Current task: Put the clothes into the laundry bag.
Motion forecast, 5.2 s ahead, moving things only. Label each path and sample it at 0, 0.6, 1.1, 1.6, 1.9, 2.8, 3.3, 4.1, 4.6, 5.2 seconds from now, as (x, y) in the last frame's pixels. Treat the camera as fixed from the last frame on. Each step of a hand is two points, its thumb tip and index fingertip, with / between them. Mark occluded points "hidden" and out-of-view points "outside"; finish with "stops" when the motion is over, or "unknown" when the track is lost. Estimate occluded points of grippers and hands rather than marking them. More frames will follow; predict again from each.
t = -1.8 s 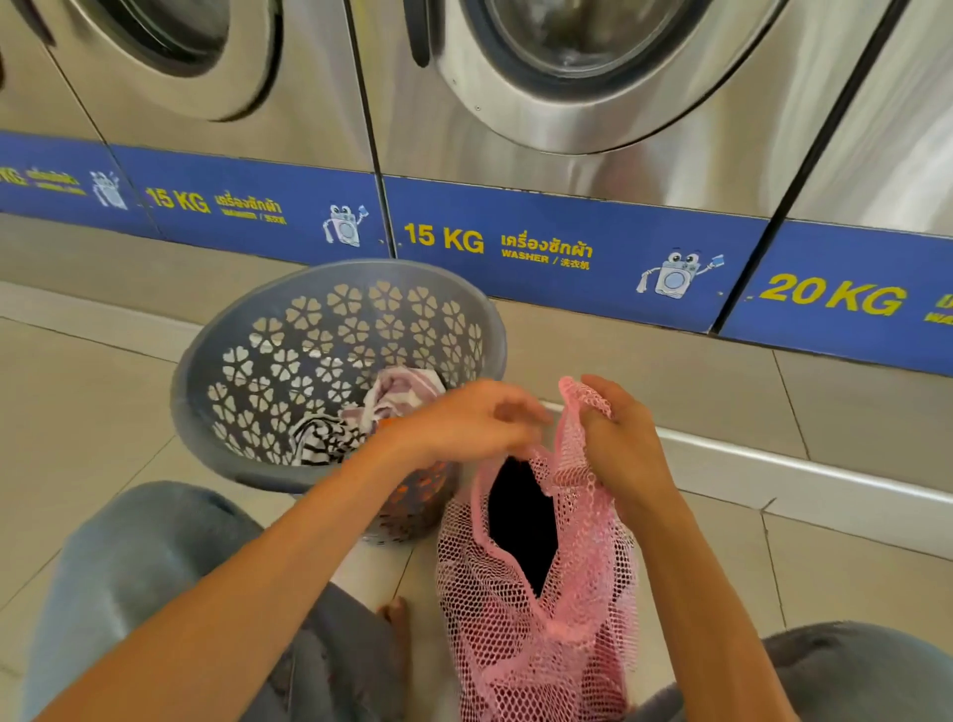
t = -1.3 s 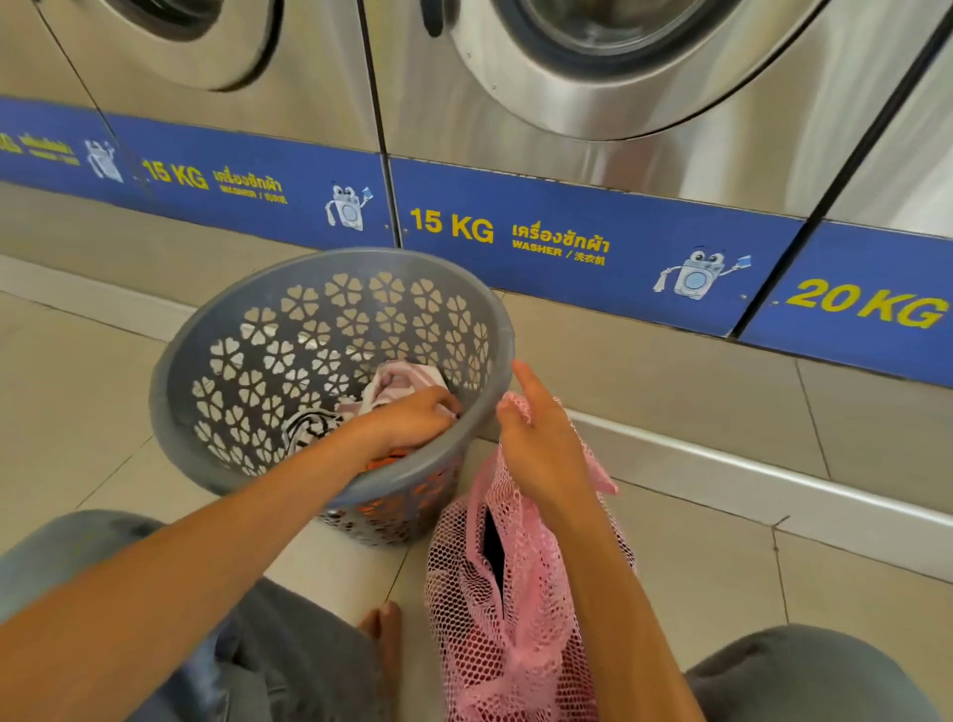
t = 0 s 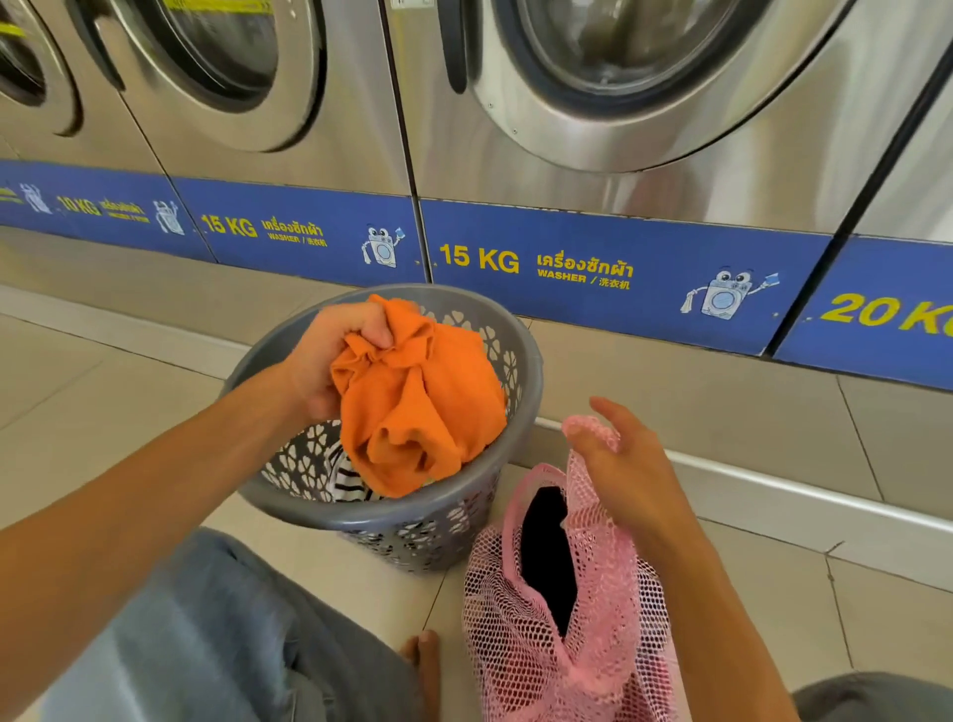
pink mesh laundry bag: (566, 610) (577, 656) (578, 660) (582, 660) (591, 698) (602, 664) (552, 632) (532, 547) (544, 582) (579, 666)
orange garment: (420, 396) (509, 476) (506, 490) (523, 492) (598, 542) hidden hidden hidden hidden hidden
pink and white striped towel: (430, 444) (430, 444) (430, 444) (430, 444) (430, 444) (430, 444) (430, 444) (437, 436) (459, 418) (490, 375)
left hand: (394, 353)/(389, 342) (516, 435)/(513, 426) (531, 462)/(498, 448) (545, 465)/(525, 441) (583, 516)/(598, 480) (609, 474)/(623, 459) (496, 397)/(512, 385) (456, 482)/(448, 458) (453, 423)/(459, 415) (452, 358)/(447, 335)
right hand: (574, 417)/(590, 387) (605, 450)/(615, 412) (609, 444)/(614, 415) (646, 447)/(643, 420) (705, 439)/(680, 406) (654, 449)/(647, 419) (534, 424)/(562, 384) (516, 421)/(544, 379) (513, 422)/(541, 380) (580, 448)/(605, 409)

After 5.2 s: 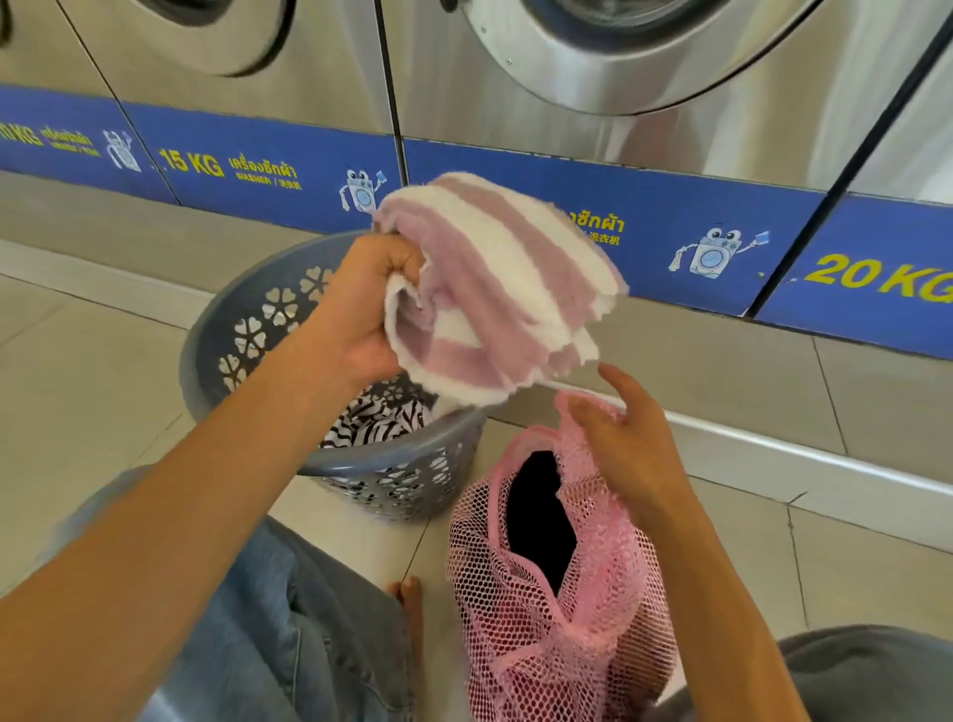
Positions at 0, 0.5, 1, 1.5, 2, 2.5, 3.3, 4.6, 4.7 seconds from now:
pink mesh laundry bag: (563, 603) (577, 612) (581, 614) (581, 613) (584, 639) (629, 607) (595, 593) (508, 485) (508, 482)
pink and white striped towel: (499, 286) (517, 416) (555, 416) (527, 458) (652, 498) (668, 486) (646, 516) stops
black and white striped garment: (375, 420) (375, 420) (375, 420) (375, 420) (375, 420) (375, 420) (375, 420) (390, 451) (390, 453)
left hand: (444, 293)/(438, 269) (488, 399)/(482, 403) (504, 385)/(506, 349) (484, 420)/(483, 385) (534, 393)/(572, 428) (626, 443)/(639, 436) (603, 432)/(617, 403) (373, 485)/(405, 421) (371, 469)/(409, 416)
right hand: (571, 396)/(596, 358) (636, 402)/(654, 361) (638, 405)/(654, 361) (640, 410)/(653, 365) (663, 417)/(670, 377) (729, 423)/(738, 365) (646, 409)/(644, 364) (498, 357)/(519, 316) (499, 357)/(517, 316)

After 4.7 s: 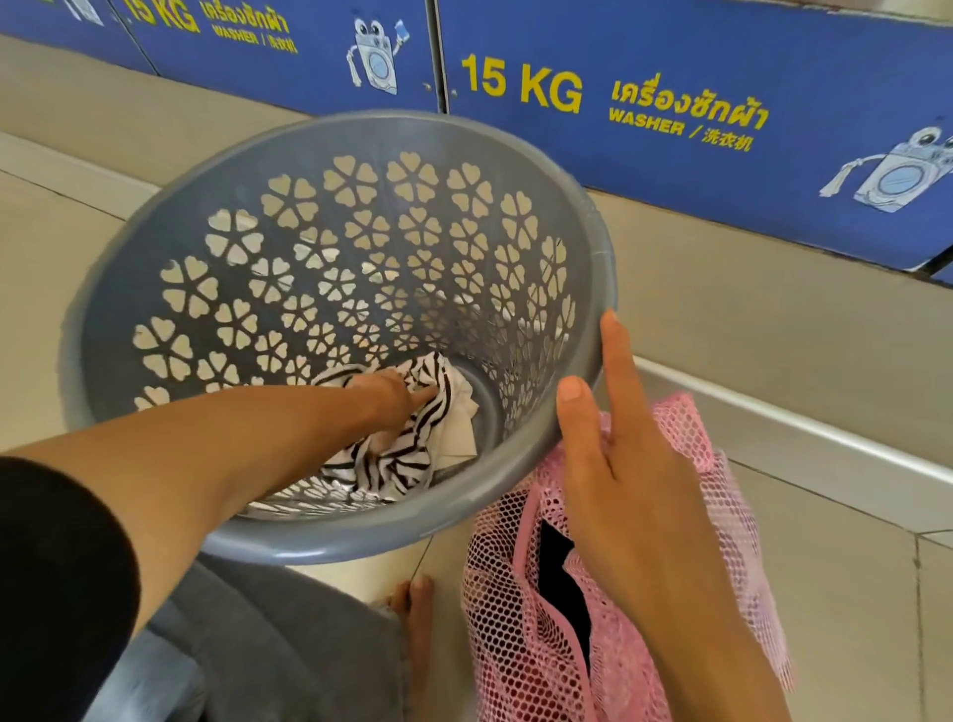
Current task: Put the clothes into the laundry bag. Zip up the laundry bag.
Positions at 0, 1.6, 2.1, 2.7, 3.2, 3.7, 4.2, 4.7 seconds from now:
pink mesh laundry bag: (573, 625) outside outside outside outside outside outside outside
black and white striped garment: (402, 429) hidden hidden outside outside hidden hidden hidden
left hand: (378, 450)/(428, 380) outside unknown
right hand: (572, 376)/(610, 294) (789, 623)/(825, 594) unknown

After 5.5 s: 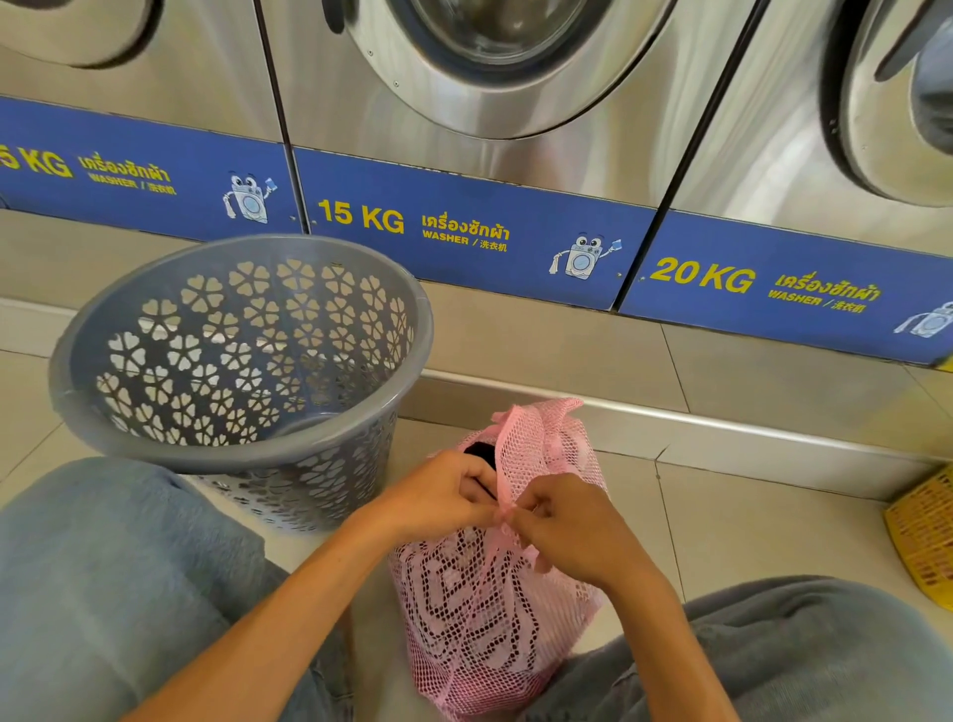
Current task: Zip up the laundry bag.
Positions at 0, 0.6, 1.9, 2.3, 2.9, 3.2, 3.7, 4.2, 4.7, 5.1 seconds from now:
pink mesh laundry bag: (494, 573) (496, 576) (493, 574) (494, 574) (499, 571) (505, 575) (499, 576) (505, 568) (473, 583) (463, 590)
left hand: (506, 521)/(506, 504) (512, 525)/(504, 514) (491, 489)/(485, 503) (492, 504)/(484, 516) (481, 489)/(472, 504) (470, 481)/(463, 494) (473, 468)/(469, 481) (458, 441)/(456, 457) (442, 423)/(444, 435) (437, 404)/(445, 417)
right hand: (504, 509)/(513, 530) (519, 506)/(523, 525) (499, 501)/(519, 499) (481, 523)/(509, 533) (483, 508)/(498, 531) (462, 546)/(480, 568) (456, 497)/(478, 536) (423, 565)/(444, 590) (400, 644)/(418, 651) (486, 599)/(501, 603)

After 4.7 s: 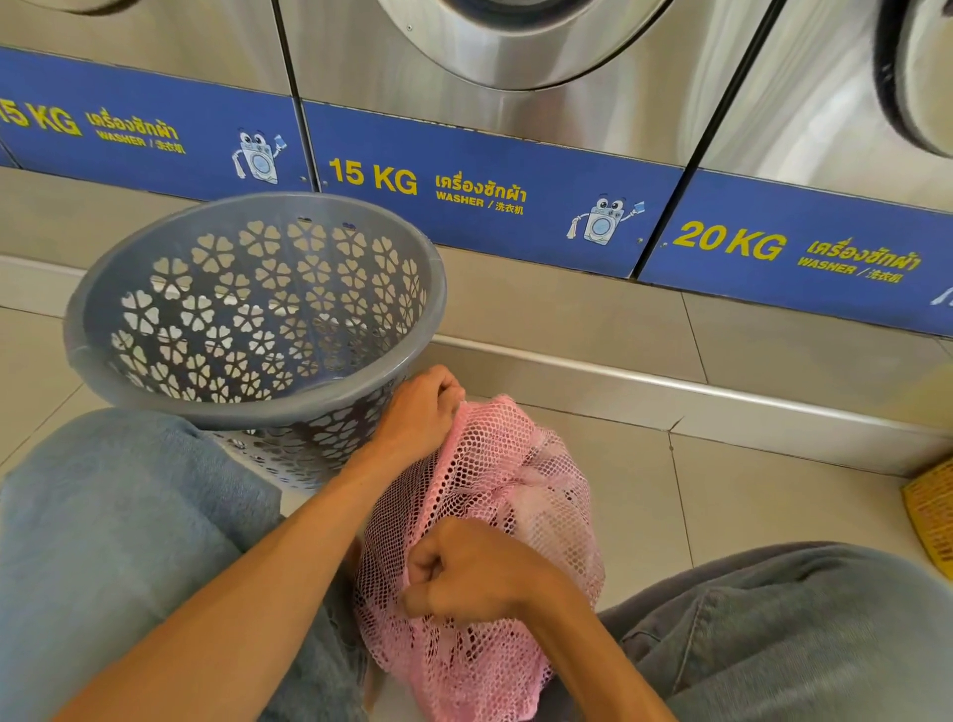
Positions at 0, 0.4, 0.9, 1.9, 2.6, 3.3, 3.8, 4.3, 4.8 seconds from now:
pink mesh laundry bag: (484, 543) (474, 550) (477, 570) (480, 566) (473, 559) (470, 555) (468, 553) (466, 555) (457, 533)
left hand: (454, 387)/(456, 399) (450, 367)/(457, 381) (516, 487)/(506, 473) (491, 512)/(489, 465) (467, 477)/(451, 461) (460, 483)/(389, 448) (451, 492)/(422, 479) (451, 509)/(418, 513) (445, 470)/(420, 509)
right hand: (411, 598)/(429, 605) (497, 559)/(511, 563) (529, 477)/(514, 484) (503, 481)/(512, 497) (487, 499)/(506, 477) (506, 501)/(561, 469) (455, 559)/(541, 484) (492, 544)/(521, 498) (505, 473)/(489, 462)

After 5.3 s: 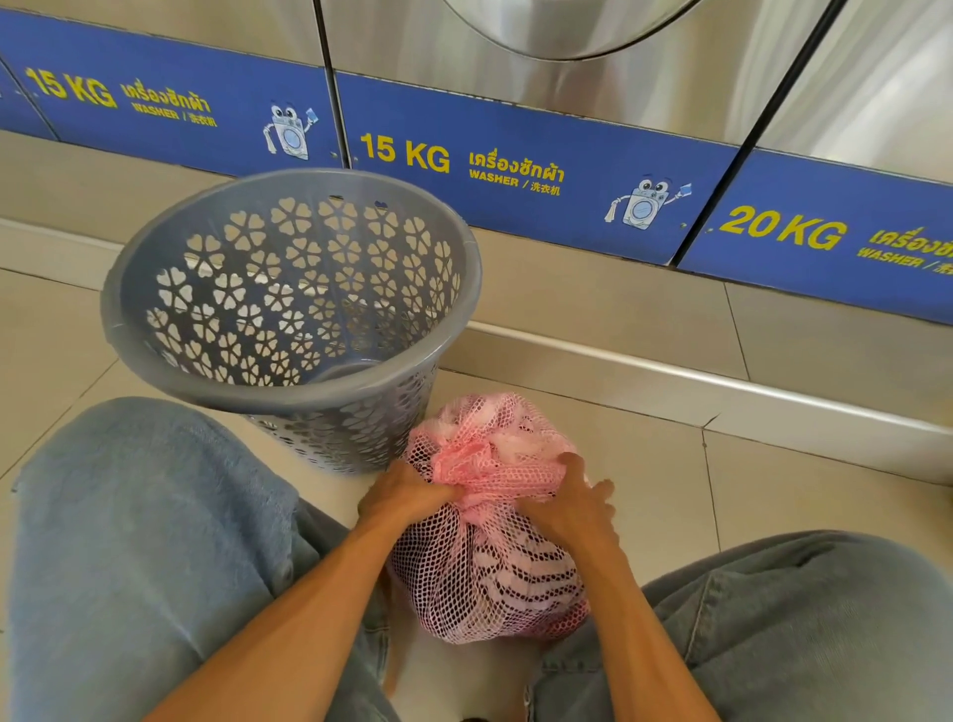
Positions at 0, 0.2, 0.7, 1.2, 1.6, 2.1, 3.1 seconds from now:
pink mesh laundry bag: (488, 521) (492, 519) (484, 528) (515, 511) (579, 381) (587, 241) (561, 246)
left hand: (476, 491)/(420, 474) (476, 490)/(414, 437) (467, 508)/(458, 490) (498, 472)/(497, 453) (569, 331)/(560, 317) (556, 196)/(548, 192) (518, 230)/(495, 198)
right hand: (511, 503)/(555, 458) (500, 525)/(569, 464) (531, 514)/(544, 483) (575, 487)/(585, 462) (638, 356)/(646, 332) (643, 204)/(649, 180) (567, 273)/(594, 233)

